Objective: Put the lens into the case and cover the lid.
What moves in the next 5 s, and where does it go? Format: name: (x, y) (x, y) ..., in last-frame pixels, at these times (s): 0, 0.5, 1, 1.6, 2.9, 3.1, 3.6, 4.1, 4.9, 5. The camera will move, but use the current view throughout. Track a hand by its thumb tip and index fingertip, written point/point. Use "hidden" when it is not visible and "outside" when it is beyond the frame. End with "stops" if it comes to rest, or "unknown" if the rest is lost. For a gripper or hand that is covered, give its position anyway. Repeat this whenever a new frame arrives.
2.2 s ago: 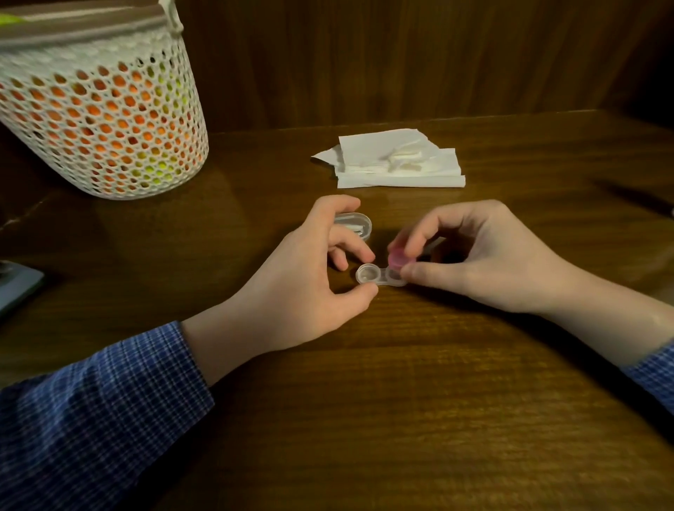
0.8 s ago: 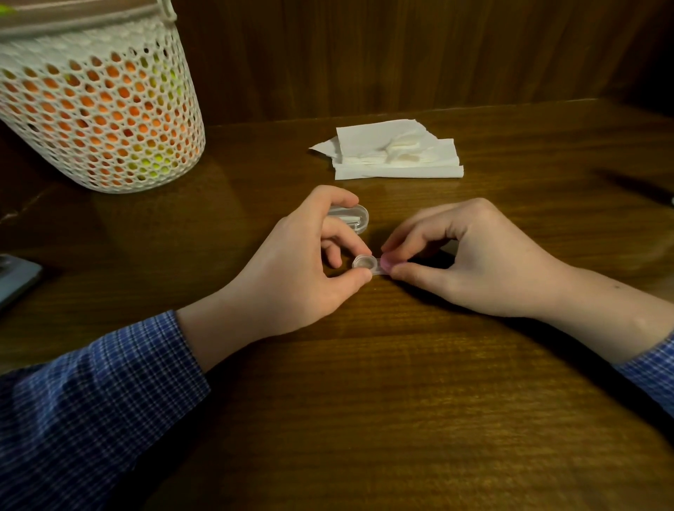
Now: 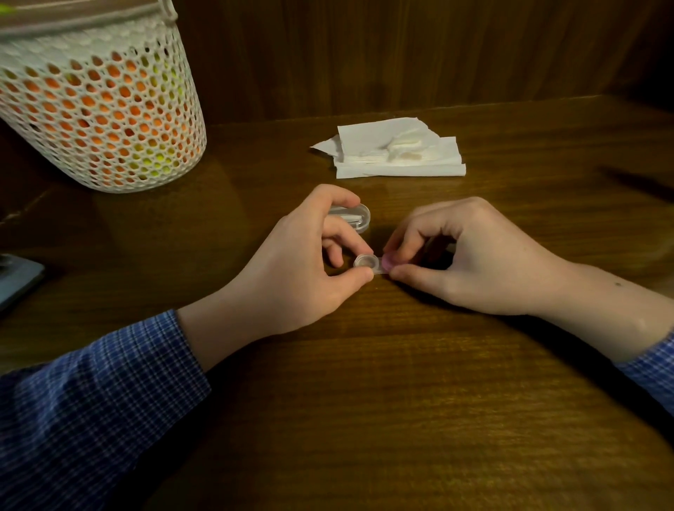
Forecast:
pink round screw cap: (393, 261) (393, 261) (392, 263) (392, 264) (392, 258) (382, 254) (361, 258) (361, 261) stops
pink round screw cap: hidden hidden hidden hidden hidden hidden (483, 220) (483, 220) (419, 233) (415, 233)
left hand: (377, 270)/(366, 197) (377, 271)/(368, 200) (375, 270)/(368, 208) (374, 271)/(368, 222) (360, 276)/(369, 222) (340, 268)/(363, 221) (364, 273)/(362, 223) (366, 270)/(376, 220) (369, 281)/(375, 228) (369, 280)/(375, 231)
right hand: (389, 274)/(393, 271) (385, 274)/(387, 269) (386, 275)/(383, 271) (384, 274)/(382, 271) (387, 268)/(386, 255) (392, 268)/(389, 247) (404, 269)/(372, 242) (448, 231)/(465, 209) (415, 243)/(403, 224) (412, 249)/(406, 225)

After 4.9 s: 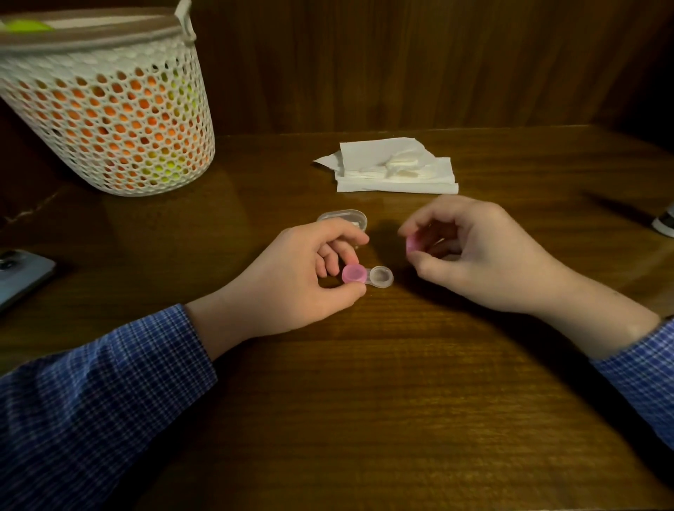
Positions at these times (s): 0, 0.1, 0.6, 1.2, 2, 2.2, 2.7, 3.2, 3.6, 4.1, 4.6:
pink round screw cap: (412, 244) (408, 245) (380, 267) (381, 274) (381, 274) (381, 275) (380, 276) (377, 277) stops
left hand: (364, 289)/(372, 239) (364, 287)/(371, 242) (362, 286)/(367, 279) (361, 286)/(366, 278) (361, 286)/(366, 280) (360, 285)/(365, 279) (361, 285)/(366, 277) (365, 283)/(371, 273) (365, 282)/(371, 272) (364, 282)/(369, 273) (361, 279)/(366, 269)
right hand: (408, 254)/(397, 236) (405, 260)/(400, 238) (379, 280)/(384, 277) (382, 285)/(372, 274) (380, 283)/(372, 273) (381, 283)/(371, 275) (379, 288)/(375, 286) (375, 288)/(375, 285) (375, 287)/(371, 282) (364, 284)/(371, 280) (365, 288)/(365, 283)

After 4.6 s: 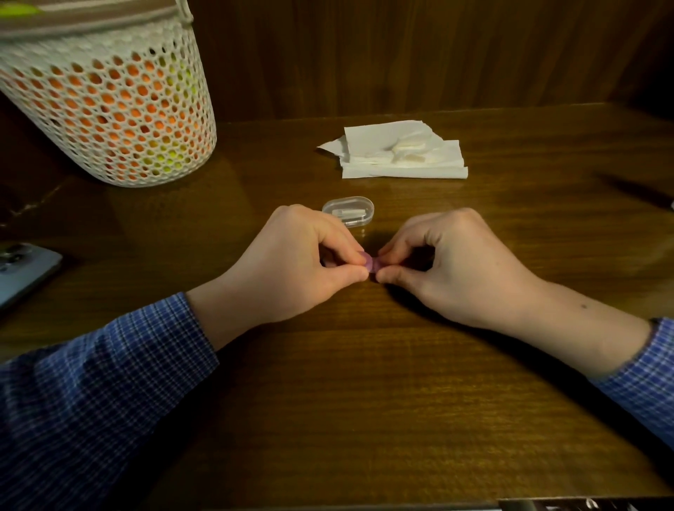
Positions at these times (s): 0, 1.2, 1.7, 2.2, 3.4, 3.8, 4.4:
translucent two-well contact lens case: (374, 267) (364, 272) (364, 272) (364, 272) (370, 230) (362, 241) (356, 241)
pink round screw cap: (365, 260) (351, 267) (351, 267) (351, 267) (357, 226) (349, 238) (343, 237)
pink round screw cap: (381, 264) (378, 271) (378, 271) (378, 271) (382, 229) (373, 237) (365, 237)
clear hinged plastic box: (349, 211) (348, 216) (344, 218) (350, 224) (353, 224) stops
left hand: (368, 267)/(374, 257) (343, 225)/(345, 202) (342, 224)/(324, 181) (343, 239)/(325, 184) (345, 252)/(341, 198) (349, 252)/(347, 199) (348, 251)/(351, 208)
right hand: (373, 276)/(373, 271) (345, 223)/(341, 206) (343, 222)/(333, 215) (356, 201)/(347, 188) (381, 236)/(372, 225) (370, 238)/(358, 232) (371, 241)/(356, 235)

